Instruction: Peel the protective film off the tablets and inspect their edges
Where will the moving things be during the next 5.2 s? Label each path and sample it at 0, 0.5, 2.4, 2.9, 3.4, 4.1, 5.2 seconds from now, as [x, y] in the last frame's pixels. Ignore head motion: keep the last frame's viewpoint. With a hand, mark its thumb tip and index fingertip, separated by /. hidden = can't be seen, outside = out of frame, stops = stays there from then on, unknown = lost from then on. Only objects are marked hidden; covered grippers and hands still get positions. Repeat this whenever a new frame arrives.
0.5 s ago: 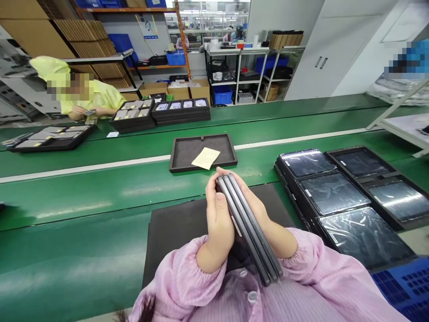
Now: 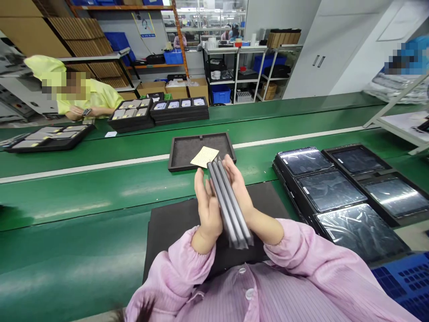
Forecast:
gray tablet with protective film: [235, 204] [246, 229] [292, 232] [234, 223] [237, 228] [278, 214] [266, 220]
gray tablet with protective film: [229, 205] [237, 227] [281, 228] hidden hidden [193, 242] [229, 234]
gray tablet with protective film: [223, 206] [230, 230] [266, 228] hidden hidden hidden hidden
right hand: [234, 190]/[220, 171] [237, 188]/[222, 167] [286, 158]/[260, 179] [259, 187]/[275, 200] [244, 266]/[258, 274] [284, 206]/[274, 191] outside

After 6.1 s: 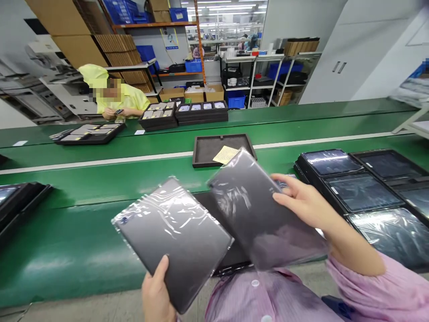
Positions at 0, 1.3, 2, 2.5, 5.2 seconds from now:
gray tablet with protective film: [265, 213] hidden [251, 223] [250, 225] hidden
gray tablet with protective film: [174, 241] [228, 220] [203, 224] [202, 231] hidden
left hand: [171, 255]/[166, 255] [226, 246]/[225, 239] [190, 224]/[188, 217] [190, 227]/[184, 223] [219, 212]/[219, 206]
right hand: [270, 197]/[263, 183] [243, 243]/[245, 251] [232, 185]/[225, 183] [233, 186]/[237, 186] [304, 202]/[295, 195]

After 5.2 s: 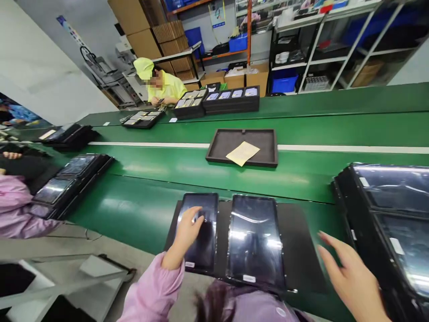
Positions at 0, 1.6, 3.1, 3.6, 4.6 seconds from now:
gray tablet with protective film: [197, 233] [203, 231] [202, 212] [202, 212] [195, 247]
gray tablet with protective film: [255, 241] [255, 241] [255, 229] [257, 236] [197, 231]
right hand: [303, 245]/[296, 230] [211, 202]/[211, 207] [278, 246]/[271, 247] [290, 200]/[287, 211] [208, 220]/[213, 225]

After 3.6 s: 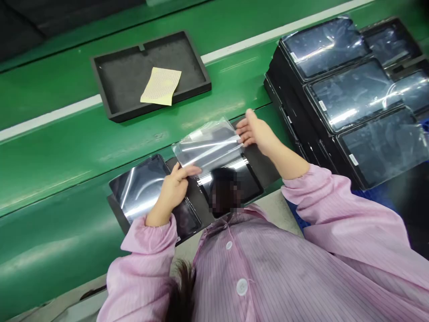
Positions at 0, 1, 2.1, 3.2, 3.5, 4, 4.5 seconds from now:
gray tablet with protective film: [149, 197] [166, 231] [203, 241] [216, 190] [209, 200] [200, 201] [201, 202]
gray tablet with protective film: [223, 174] [157, 216] [196, 231] [211, 195] [203, 206] [194, 205] [195, 206]
left hand: [185, 185]/[201, 174] [123, 237]/[114, 222] [164, 306]/[163, 255] [166, 149]/[159, 136] [156, 150]/[149, 139] [154, 149]/[147, 141] [163, 156]/[149, 139]
right hand: [237, 118]/[237, 133] [161, 197]/[171, 198] [225, 241]/[221, 211] [205, 198]/[201, 178] [164, 148]/[160, 135] [158, 149]/[157, 138] [165, 158]/[157, 137]

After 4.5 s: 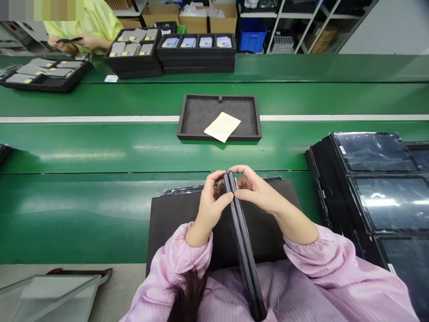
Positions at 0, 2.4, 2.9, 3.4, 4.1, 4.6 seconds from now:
gray tablet with protective film: [247, 243] [281, 228] hidden hidden hidden hidden
gray tablet with protective film: [241, 244] [255, 210] [293, 308] hidden [294, 316] outside
left hand: [232, 193]/[225, 175] [242, 189]/[235, 162] [272, 257]/[272, 207] outside/[316, 297] [275, 232]/[263, 187] unknown
right hand: [234, 195]/[229, 174] [254, 177]/[237, 160] [314, 253]/[295, 195] unknown

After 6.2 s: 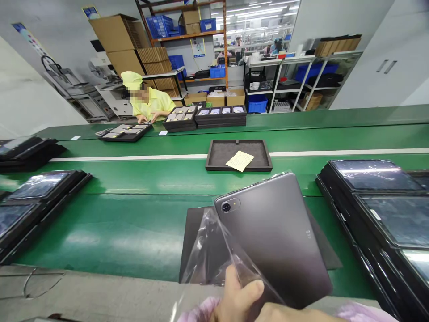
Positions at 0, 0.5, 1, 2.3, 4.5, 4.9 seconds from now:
gray tablet with protective film: [275, 241] [251, 254] [298, 224] [297, 236] stops
gray tablet with protective film: hidden [210, 238] [212, 240] [257, 238] [233, 225] [228, 243]
left hand: [256, 282]/[250, 262] [224, 268]/[220, 263] [205, 262]/[202, 252] [228, 282]/[227, 272] [379, 166]/[365, 152] [225, 224]/[226, 215]

